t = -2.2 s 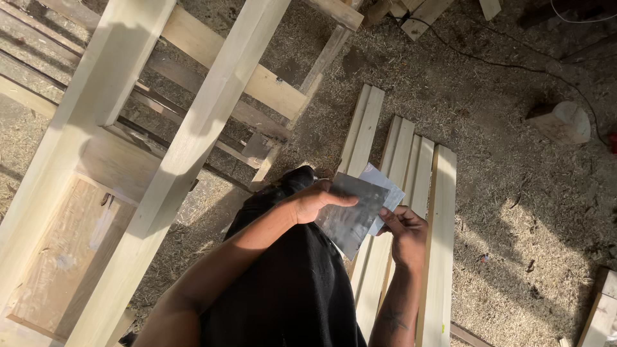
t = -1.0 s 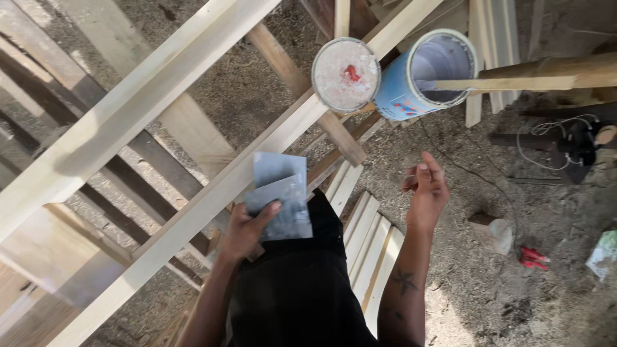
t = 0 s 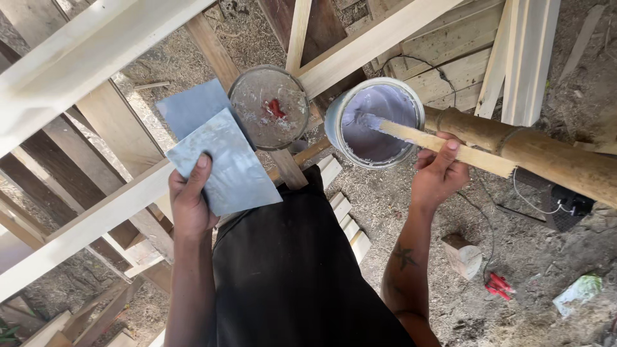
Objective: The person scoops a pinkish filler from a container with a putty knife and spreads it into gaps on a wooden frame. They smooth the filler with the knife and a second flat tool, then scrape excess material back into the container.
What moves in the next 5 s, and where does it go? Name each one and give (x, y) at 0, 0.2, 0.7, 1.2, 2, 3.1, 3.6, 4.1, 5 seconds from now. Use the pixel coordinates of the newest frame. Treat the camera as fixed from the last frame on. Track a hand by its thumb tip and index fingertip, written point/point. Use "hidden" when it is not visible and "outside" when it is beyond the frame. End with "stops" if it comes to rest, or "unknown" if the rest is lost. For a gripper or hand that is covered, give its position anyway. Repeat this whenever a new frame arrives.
large flat metal scraper: (225, 164) (251, 147) (304, 127) (363, 109) (360, 93) (302, 71) (352, 107) (349, 95) (353, 103)
small flat metal scraper: (198, 116) (229, 100) (290, 79) (358, 64) (350, 58) (271, 36) (322, 73) (313, 71) (334, 62)
long wooden stirring stick: (439, 145) (460, 157) (495, 203) (520, 210) (467, 225) (499, 166) (440, 120) (460, 135) (514, 174)
left hand: (202, 159)/(211, 146) (220, 137)/(235, 124) (285, 107)/(297, 107) (360, 87)/(359, 109) (347, 66)/(356, 94) (279, 54)/(295, 81) (328, 89)/(341, 98) (327, 80)/(344, 111) (328, 78)/(340, 100)
right hand: (455, 142)/(437, 135) (492, 158)/(467, 150) (554, 239)/(526, 221) (583, 261)/(563, 242) (478, 255)/(483, 242) (556, 192)/(551, 173) (460, 112)/(448, 112) unknown

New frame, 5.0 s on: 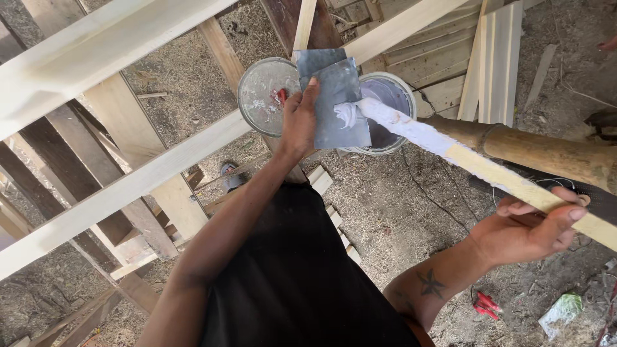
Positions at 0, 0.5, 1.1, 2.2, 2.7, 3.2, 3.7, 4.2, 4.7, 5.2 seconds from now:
large flat metal scraper: (336, 106) (314, 109) (283, 95) (260, 182) (259, 171) (260, 171) (261, 169) (258, 161) (242, 153) (248, 157)
small flat metal scraper: (319, 66) (310, 57) (261, 50) (302, 102) hidden hidden hidden hidden (289, 135) (281, 159)
long wooden stirring stick: (492, 173) (459, 209) (415, 225) (452, 137) stops
left hand: (313, 81)/(324, 103) (296, 73)/(307, 96) (256, 66)/(273, 82) (237, 155)/(256, 161) (238, 143)/(258, 141) (238, 143)/(258, 144) (238, 142)/(259, 144) (227, 138)/(248, 140) (214, 136)/(232, 137) (217, 136)/(235, 134)
right hand: (577, 213)/(546, 193) (482, 237)/(479, 220) (452, 272)/(458, 262) (306, 103)/(305, 93) (324, 106)/(298, 100) (319, 102)/(298, 98) (318, 104)/(297, 100) (313, 135)/(287, 134) (311, 165)/(268, 164) (301, 159)/(258, 161)

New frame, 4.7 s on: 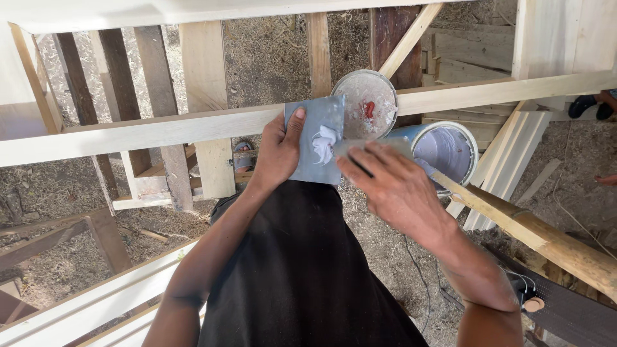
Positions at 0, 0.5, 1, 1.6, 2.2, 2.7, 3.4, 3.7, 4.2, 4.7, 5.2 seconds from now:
large flat metal scraper: (314, 140) (320, 147) (320, 138) (335, 156) (322, 160) (234, 167) (126, 176) (66, 168) outside outside outside
small flat metal scraper: (371, 148) (358, 166) (357, 131) (351, 143) (287, 166) (234, 185) (97, 162) (37, 152) outside outside outside
left hand: (303, 113)/(311, 121) (308, 115)/(318, 120) (310, 115)/(317, 122) (319, 130)/(327, 130) (301, 134)/(312, 130) (217, 148)/(230, 149) (95, 162)/(119, 155) (33, 154)/(57, 144) outside outside outside
right hand: (373, 184)/(341, 164) (374, 175)/(338, 158) (374, 174)/(338, 151) (377, 174)/(342, 159) (357, 174)/(326, 161) (261, 190)/(227, 176) (140, 195)/(98, 189) (62, 182)/(16, 178) outside outside outside

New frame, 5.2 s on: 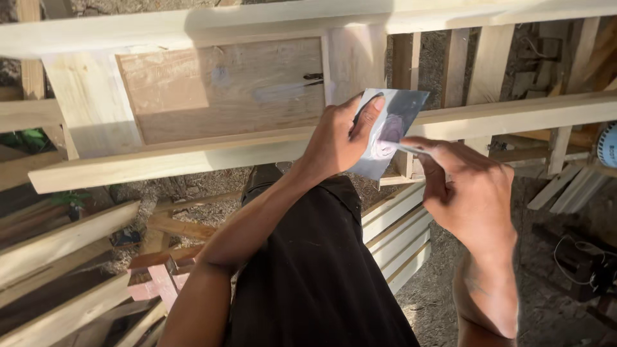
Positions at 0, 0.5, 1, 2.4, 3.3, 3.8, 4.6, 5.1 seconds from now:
large flat metal scraper: (386, 133) (391, 157) (414, 175) (364, 206) (399, 244) (414, 220) (461, 234) (467, 151)
small flat metal scraper: (410, 148) (438, 168) (434, 209) (426, 266) (449, 285) (471, 291) (464, 273) (426, 262)
left hand: (379, 107)/(379, 106) (393, 127)/(385, 132) (421, 146)/(416, 144) (390, 170)/(400, 187) (443, 209)/(441, 224) (453, 181)/(451, 190) (483, 222)/(447, 217) (488, 122)/(472, 118)
right hand: (440, 171)/(414, 142) (446, 195)/(418, 169) (466, 222)/(452, 189) (387, 277)/(382, 267) (472, 286)/(484, 272) (487, 292)/(499, 288) (448, 279)/(464, 267) (414, 266)/(421, 261)

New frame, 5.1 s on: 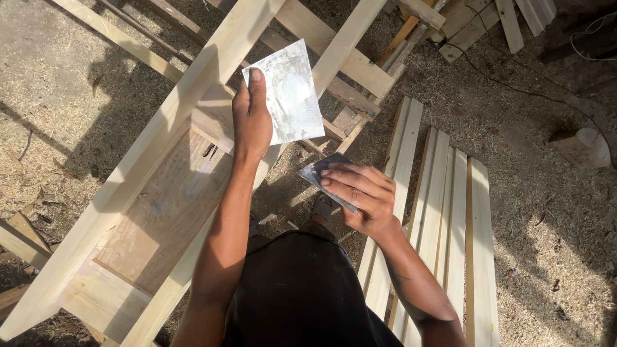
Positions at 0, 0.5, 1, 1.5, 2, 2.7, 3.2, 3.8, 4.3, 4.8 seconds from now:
large flat metal scraper: (286, 93) (296, 122) (270, 131) (251, 143) (104, 185) (118, 234) (123, 219) (153, 180) (109, 190) (139, 223)
small flat metal scraper: (333, 180) (332, 168) (347, 148) (314, 157) (243, 156) (256, 125) (240, 149) (178, 175) (231, 142) (252, 135)
left hand: (256, 72)/(272, 74) (258, 112)/(281, 103) (229, 123)/(250, 111) (228, 137)/(237, 131) (68, 198)/(83, 186) (86, 240)/(101, 233) (93, 224)/(108, 215) (135, 180)/(154, 182) (82, 200)/(103, 195) (111, 229)/(128, 222)
right hand: (334, 191)/(322, 183) (320, 181)/(322, 175) (356, 162)/(337, 148) (316, 182)/(291, 171) (249, 160)/(233, 156) (256, 129)/(260, 126) (247, 160)/(243, 152) (195, 185)/(164, 184) (236, 146)/(234, 141) (254, 145)/(251, 133)

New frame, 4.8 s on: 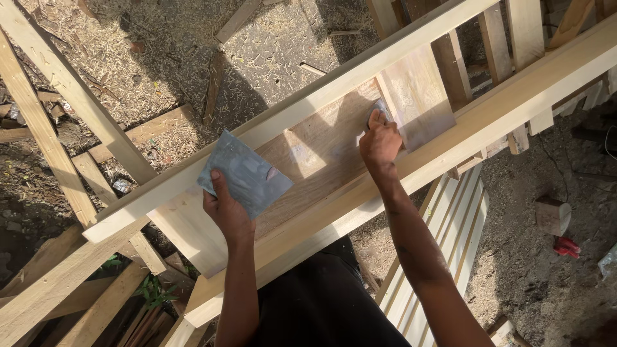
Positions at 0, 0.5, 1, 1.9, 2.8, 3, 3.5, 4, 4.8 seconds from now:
large flat metal scraper: (244, 175) (235, 160) (304, 154) (229, 183) (248, 183) (293, 182) (409, 230) (408, 268) (236, 233)
small flat metal scraper: (378, 114) (347, 129) (352, 165) (378, 109) (348, 168) (386, 184) (474, 266) (469, 233) (401, 177)
left hand: (213, 173)/(222, 163) (203, 159)/(214, 147) (282, 148)/(291, 147) (198, 183)/(208, 174) (222, 179)/(224, 163) (273, 185)/(273, 167) (396, 246)/(398, 221) (393, 290)/(386, 256) (214, 241)/(216, 223)
right hand: (374, 126)/(377, 110) (352, 141)/(349, 132) (363, 184)/(336, 169) (370, 125)/(376, 103) (345, 170)/(344, 154) (390, 191)/(391, 180) (462, 291)/(477, 291) (482, 232)/(477, 232) (406, 185)/(395, 173)

